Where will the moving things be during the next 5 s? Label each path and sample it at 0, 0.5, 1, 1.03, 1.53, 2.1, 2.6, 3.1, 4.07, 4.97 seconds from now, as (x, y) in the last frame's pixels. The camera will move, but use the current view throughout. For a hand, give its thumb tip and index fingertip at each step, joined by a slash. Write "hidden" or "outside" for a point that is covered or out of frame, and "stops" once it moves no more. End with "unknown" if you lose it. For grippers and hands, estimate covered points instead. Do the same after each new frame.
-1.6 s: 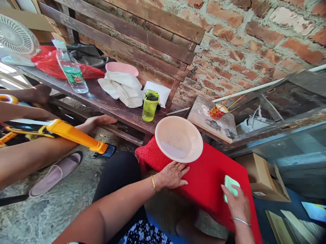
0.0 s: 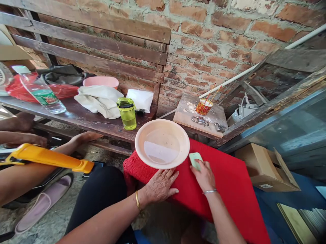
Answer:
mint green cleaning brush: (196, 161) (205, 159) (251, 179) (250, 178) (189, 141) (255, 170) (189, 150) (264, 186) (263, 194) (266, 202)
left hand: (178, 191)/(179, 172) (177, 191)/(178, 173) (178, 191)/(178, 174) (178, 191)/(178, 174) (176, 191)/(178, 173) (175, 190)/(178, 173) (175, 189)/(178, 173) (173, 187)/(176, 172) (170, 183)/(174, 170) (171, 183)/(175, 170)
right hand: (194, 166)/(196, 160) (201, 164)/(203, 160) (241, 176)/(246, 176) (240, 175)/(245, 175) (186, 147)/(185, 144) (248, 169)/(253, 170) (187, 156)/(188, 151) (256, 182)/(259, 184) (266, 191)/(261, 189) (260, 202)/(261, 200)

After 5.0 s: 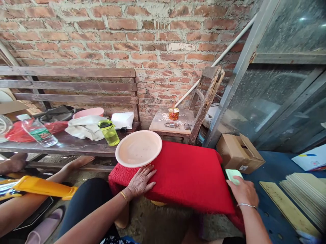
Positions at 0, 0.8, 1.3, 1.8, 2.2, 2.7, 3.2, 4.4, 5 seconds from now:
mint green cleaning brush: (234, 177) (206, 171) (169, 176) (242, 189) (169, 179) (219, 186) (180, 176) (174, 176) (236, 196)
left hand: (153, 182)/(156, 171) (156, 183)/(157, 171) (156, 183)/(157, 171) (156, 183)/(157, 171) (156, 182)/(157, 170) (157, 183)/(157, 171) (148, 174)/(152, 171) (144, 177)/(149, 174) (145, 177)/(150, 175)
right hand: (229, 178)/(233, 178) (202, 176)/(206, 172) (167, 183)/(169, 176) (232, 187)/(241, 189) (166, 187)/(167, 179) (213, 189)/(218, 188) (176, 183)/(180, 176) (169, 182)/(174, 178) (229, 195)/(237, 195)

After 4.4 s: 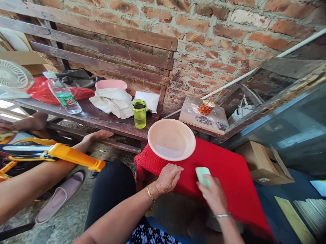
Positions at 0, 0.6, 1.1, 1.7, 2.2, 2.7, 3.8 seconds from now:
mint green cleaning brush: (204, 177) (267, 212) (184, 167) (200, 172) (249, 189) (196, 155) (235, 161)
right hand: (200, 182)/(203, 178) (260, 210)/(265, 210) (184, 177)/(183, 169) (200, 179)/(201, 174) (240, 186)/(244, 187) (195, 160)/(197, 157) (227, 160)/(231, 159)

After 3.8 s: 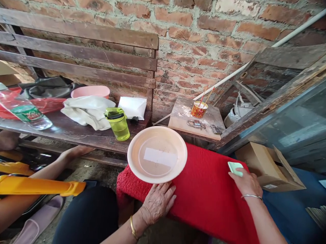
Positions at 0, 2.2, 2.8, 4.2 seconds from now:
mint green cleaning brush: (236, 169) hidden (242, 183) (243, 181)
left hand: (174, 195)/(176, 187) (169, 191)/(173, 186) (167, 189)/(171, 184) (170, 191)/(174, 186)

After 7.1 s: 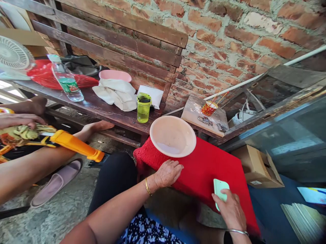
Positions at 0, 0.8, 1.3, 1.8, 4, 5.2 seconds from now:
mint green cleaning brush: (221, 192) (244, 198) (227, 179) (191, 159) (214, 173) (241, 186)
right hand: (213, 191)/(218, 191) (236, 200)/(240, 198) (224, 186)/(225, 182) (189, 165)/(189, 160) (206, 174)/(206, 170) (239, 193)/(240, 187)

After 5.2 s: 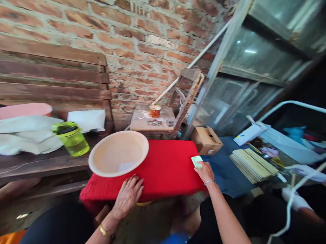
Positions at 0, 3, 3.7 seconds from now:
mint green cleaning brush: (197, 162) (195, 169) hidden
right hand: (198, 168)/(197, 163) (193, 178)/(192, 172) unknown

